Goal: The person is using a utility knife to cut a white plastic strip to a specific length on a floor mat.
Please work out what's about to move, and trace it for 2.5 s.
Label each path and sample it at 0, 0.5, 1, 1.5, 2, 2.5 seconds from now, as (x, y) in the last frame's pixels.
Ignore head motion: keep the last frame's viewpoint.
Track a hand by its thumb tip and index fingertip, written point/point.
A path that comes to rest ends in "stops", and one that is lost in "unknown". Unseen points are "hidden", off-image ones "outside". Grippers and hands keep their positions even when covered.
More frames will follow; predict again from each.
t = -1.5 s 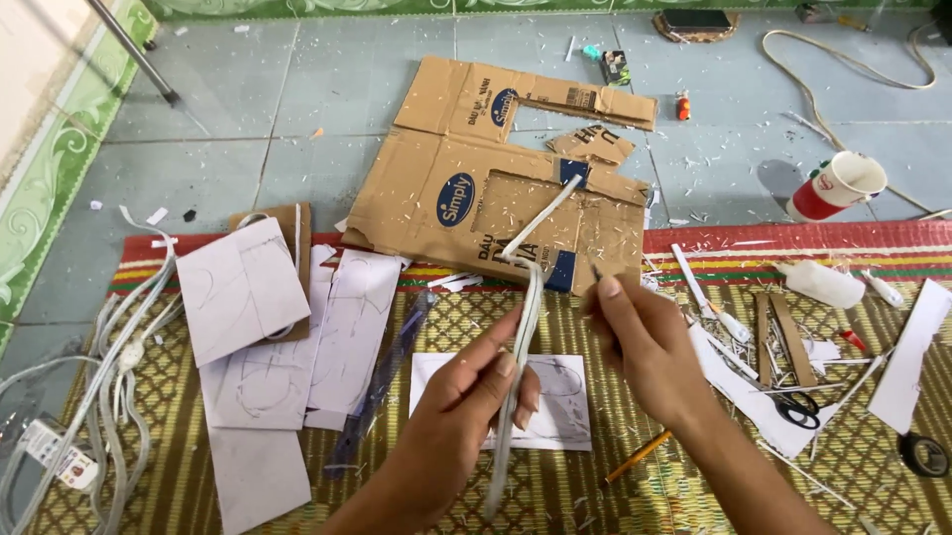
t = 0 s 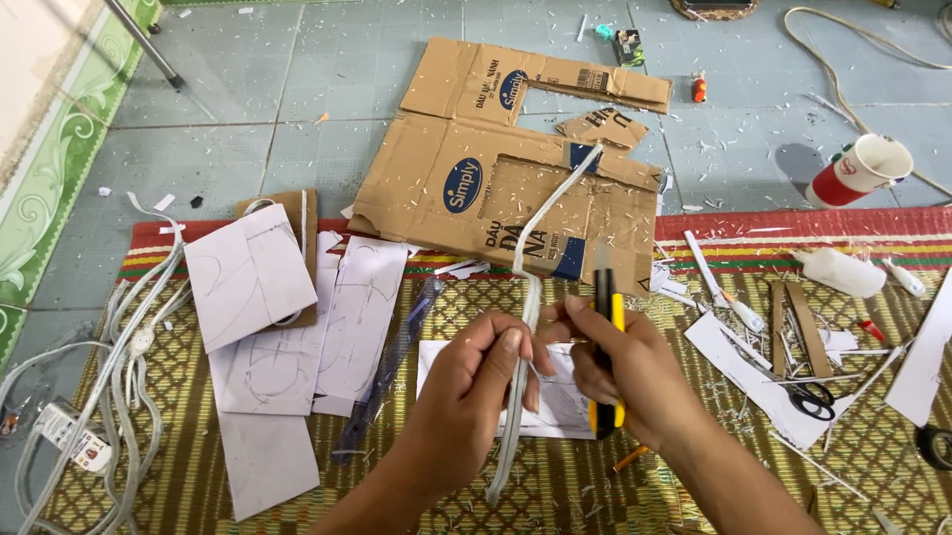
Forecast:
bent white plastic strip: (525, 334) (540, 347) (538, 366) (526, 329) (526, 324) (535, 343)
left hand: (515, 338)/(529, 362) (522, 369)/(535, 393) (493, 284)/(539, 292) (496, 302)/(508, 287) (507, 310)/(518, 301) (508, 313)/(522, 301)
right hand: (581, 308)/(557, 323) (574, 319)/(559, 278) (553, 354)/(530, 350) (554, 357)/(538, 336) (547, 357)/(530, 321) (552, 368)/(539, 328)

